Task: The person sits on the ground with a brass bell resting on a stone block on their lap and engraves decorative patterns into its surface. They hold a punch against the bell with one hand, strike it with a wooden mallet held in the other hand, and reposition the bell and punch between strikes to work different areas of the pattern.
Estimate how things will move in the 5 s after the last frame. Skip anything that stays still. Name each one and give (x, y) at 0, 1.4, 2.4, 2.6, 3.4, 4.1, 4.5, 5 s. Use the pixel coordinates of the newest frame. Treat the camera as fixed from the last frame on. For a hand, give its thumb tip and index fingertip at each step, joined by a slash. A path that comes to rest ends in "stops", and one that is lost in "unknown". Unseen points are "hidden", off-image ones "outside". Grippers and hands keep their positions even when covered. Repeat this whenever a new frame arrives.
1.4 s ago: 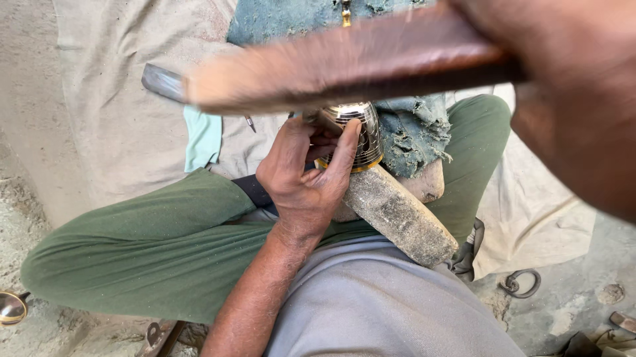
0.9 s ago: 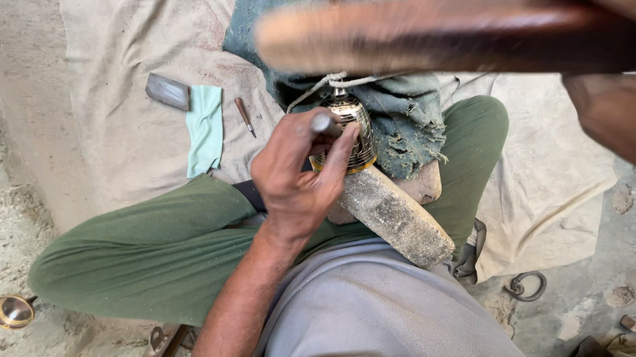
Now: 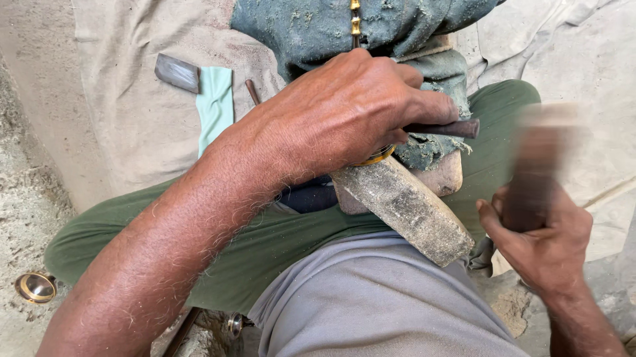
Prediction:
wooden mallet stick: (537, 169) outside (560, 183) (527, 194) (584, 162) (565, 183) (540, 110) (517, 38)
dark metal punch: (439, 128) (333, 98) (445, 148) (453, 151) (443, 93) (450, 125) (430, 100) (379, 76)
left hand: (407, 137)/(461, 119) (364, 119)/(336, 104) (422, 140)/(453, 135) (415, 145)/(448, 143) (410, 120)/(442, 78) (426, 111)/(459, 111) (399, 127)/(424, 87) (377, 108)/(365, 67)
right hand: (485, 207)/(503, 203) (553, 57)/(582, 33) (493, 205)/(510, 198) (482, 208)/(496, 205) (503, 181)/(521, 171) (483, 186)/(500, 183) (528, 176)/(551, 159) (577, 73)/(604, 92)

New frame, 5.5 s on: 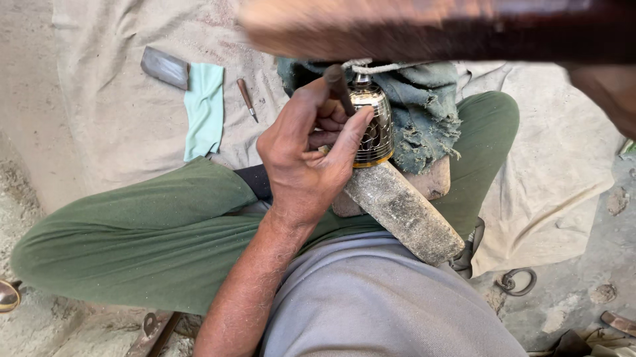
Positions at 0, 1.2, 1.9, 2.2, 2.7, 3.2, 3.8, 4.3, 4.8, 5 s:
wooden mallet stick: (447, 28) (578, 153) (555, 204) (518, 149) (581, 107) (553, 69) (448, 55) (534, 74) (465, 78) (467, 85)
dark metal punch: (341, 89) (436, 95) (467, 116) (377, 79) (403, 58) (400, 66) (388, 71) (382, 82) (384, 91) (384, 99)
left hand: (367, 113)/(339, 82) (405, 129)/(431, 86) (417, 140)/(475, 110) (381, 116)/(377, 78) (402, 101)/(402, 49) (399, 104)/(400, 50) (393, 105)/(384, 59) (389, 110)/(378, 69) (393, 115)/(383, 79) (393, 120)/(383, 89)
right hand: (541, 81)/(568, 98) (520, 158)/(546, 139) (483, 189)/(522, 178) (484, 164)/(495, 143) (522, 138)/(558, 88) (504, 104)/(507, 96) (499, 107)/(502, 97) (512, 106)/(515, 93) stops

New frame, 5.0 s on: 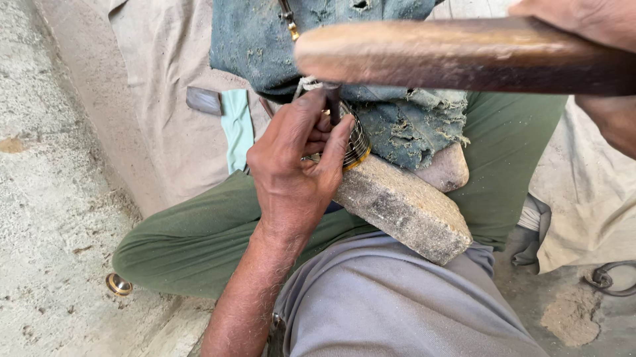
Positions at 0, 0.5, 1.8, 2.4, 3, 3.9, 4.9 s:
wooden mallet stick: (472, 56) (453, 39) (403, 65) outside (385, 16) outside (532, 19)
dark metal punch: (333, 105) (328, 107) (280, 157) (277, 103) (278, 106) (310, 82) (342, 84)
engraved brass bell: (351, 139) (351, 139) (319, 138) (310, 141) stops
left hand: (349, 122)/(327, 96) (348, 122)/(324, 100) (305, 162)/(288, 145) (312, 108)/(286, 109) (313, 110)/(284, 104) (336, 108)/(302, 74) (354, 114)/(333, 70)
right hand: (535, 72)/(540, 49) (547, 71)/(552, 45) (410, 149)/(406, 102) (532, 68)/outside (567, 61)/(593, 21) (576, 55)/(599, 36) (582, 70)/(605, 69)

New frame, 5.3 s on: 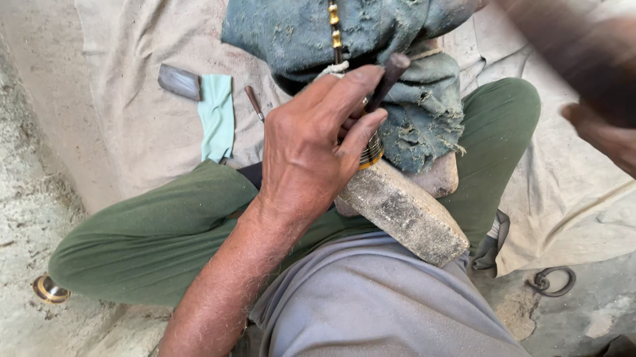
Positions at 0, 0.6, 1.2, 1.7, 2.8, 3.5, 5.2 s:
wooden mallet stick: (581, 55) (609, 73) (594, 99) (521, 144) (461, 93) (511, 49) hidden
dark metal punch: (386, 83) (401, 97) (412, 112) (421, 133) (278, 122) (354, 82) (341, 125)
left hand: (381, 117)/(378, 70) (387, 132)/(394, 84) (388, 141)/(407, 99) (390, 145)/(408, 127) (299, 144)/(284, 112) (372, 113)/(353, 62) (365, 128)/(339, 112)
right hand: (551, 107)/(567, 114) (541, 136)/(550, 141) (526, 159)/(557, 144) (510, 168)/(530, 167) (419, 166)/(425, 147) (504, 101)/(550, 37) unknown

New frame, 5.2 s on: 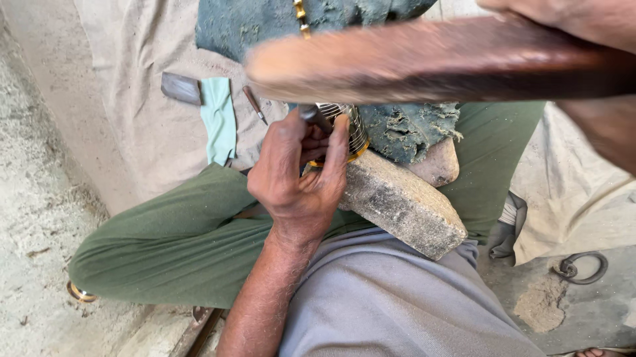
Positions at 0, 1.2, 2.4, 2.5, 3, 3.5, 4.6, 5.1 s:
wooden mallet stick: hidden (389, 110) (496, 52) (515, 56) (432, 85) (574, 149) (622, 183) (618, 225)
dark metal punch: (317, 119) hidden (277, 90) (276, 71) (272, 90) (347, 64) (385, 116) (371, 155)
engraved brass bell: (346, 129) (346, 129) (346, 129) (346, 129) (317, 120) (291, 149) stops
left hand: (343, 120)/(313, 106) (350, 143)/(322, 142) (301, 118)/(280, 85) (297, 106)/(275, 69) (293, 120)/(278, 89) (346, 107)/(336, 43) (358, 108)/(372, 99) (362, 137)/(361, 141)

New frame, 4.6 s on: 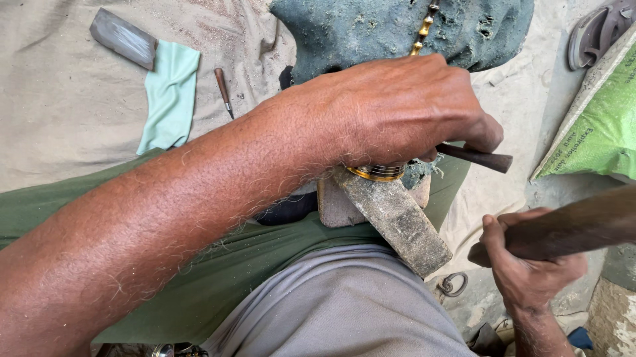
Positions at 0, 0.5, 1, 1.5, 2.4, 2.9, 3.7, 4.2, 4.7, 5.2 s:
wooden mallet stick: (566, 230) (557, 257) (492, 162) (466, 124) (484, 142) (488, 140) (550, 172) (545, 115) (533, 107) (547, 174)
dark metal punch: (474, 157) (466, 187) (368, 104) (357, 136) (362, 118) (352, 107) (429, 115) (425, 117) (449, 119) (476, 140)
engraved brass bell: (377, 169) (377, 169) (377, 169) (384, 143) (386, 139) (385, 141) (399, 164) stops
left hand: (444, 143)/(462, 140) (466, 170)/(449, 172) (358, 126)/(383, 84) (354, 157)/(355, 123) (365, 153)/(360, 117) (363, 146)/(357, 108) (423, 150)/(429, 97) (422, 144)/(427, 97) (426, 149)/(448, 107) (438, 153)/(476, 131)
right hand: (490, 221)/(518, 213) (485, 221)/(507, 223) (448, 193)/(460, 178) (417, 179)/(421, 153) (418, 183)/(428, 163) (425, 175)/(438, 162) (507, 210)/(522, 162) (503, 171)/(530, 178) (520, 176)/(539, 145) (485, 207)/(496, 201)

